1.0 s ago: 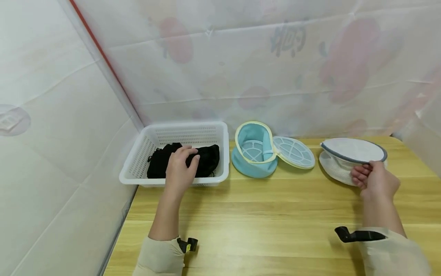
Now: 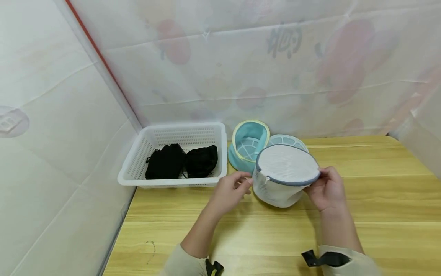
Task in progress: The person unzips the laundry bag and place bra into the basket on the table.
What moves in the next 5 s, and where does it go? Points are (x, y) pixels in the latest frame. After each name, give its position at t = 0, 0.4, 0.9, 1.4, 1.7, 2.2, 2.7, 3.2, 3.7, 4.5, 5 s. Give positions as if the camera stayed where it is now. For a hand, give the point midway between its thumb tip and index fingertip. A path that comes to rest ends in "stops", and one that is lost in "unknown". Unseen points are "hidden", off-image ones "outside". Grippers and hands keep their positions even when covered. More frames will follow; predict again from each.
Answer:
white mesh laundry bag with gray trim: (285, 176) (274, 171) (274, 172) (275, 173) stops
left hand: (259, 178) (262, 171) (259, 171) (268, 171) (265, 169) (264, 172) (267, 170) (269, 168) (264, 166) (272, 172) (275, 172)
right hand: (322, 166) (307, 168) (308, 169) (309, 167) (275, 175) (270, 177) (266, 179) (267, 177) (269, 176) (272, 174) (276, 173)

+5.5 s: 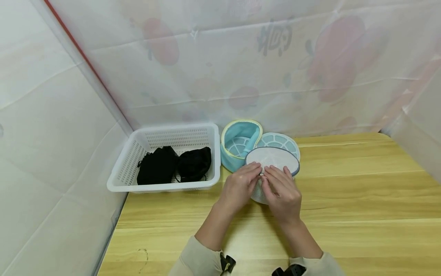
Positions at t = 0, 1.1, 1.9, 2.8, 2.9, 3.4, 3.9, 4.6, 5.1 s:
white mesh laundry bag with gray trim: (271, 173) (266, 175) (265, 176) (260, 177) (260, 177) (261, 178) (261, 179) stops
left hand: (268, 173) (271, 174) (268, 174) (272, 175) (272, 175) (273, 177) (271, 177) (270, 175) (277, 175)
right hand: (272, 175) (271, 174) (278, 172) (273, 174) (272, 174) (276, 173) (283, 171) (281, 172) (277, 172)

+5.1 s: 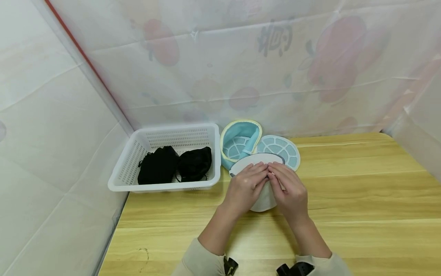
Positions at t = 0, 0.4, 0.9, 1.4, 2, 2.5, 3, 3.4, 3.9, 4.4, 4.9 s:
left hand: (277, 175) (280, 176) (264, 167) (280, 175) (270, 172) (259, 166) (268, 171) (277, 176) (271, 173) (261, 168) (276, 175)
right hand: (277, 172) (291, 167) (295, 166) (281, 172) (293, 167) (296, 166) (289, 168) (279, 173) (292, 167) (293, 167) (279, 174)

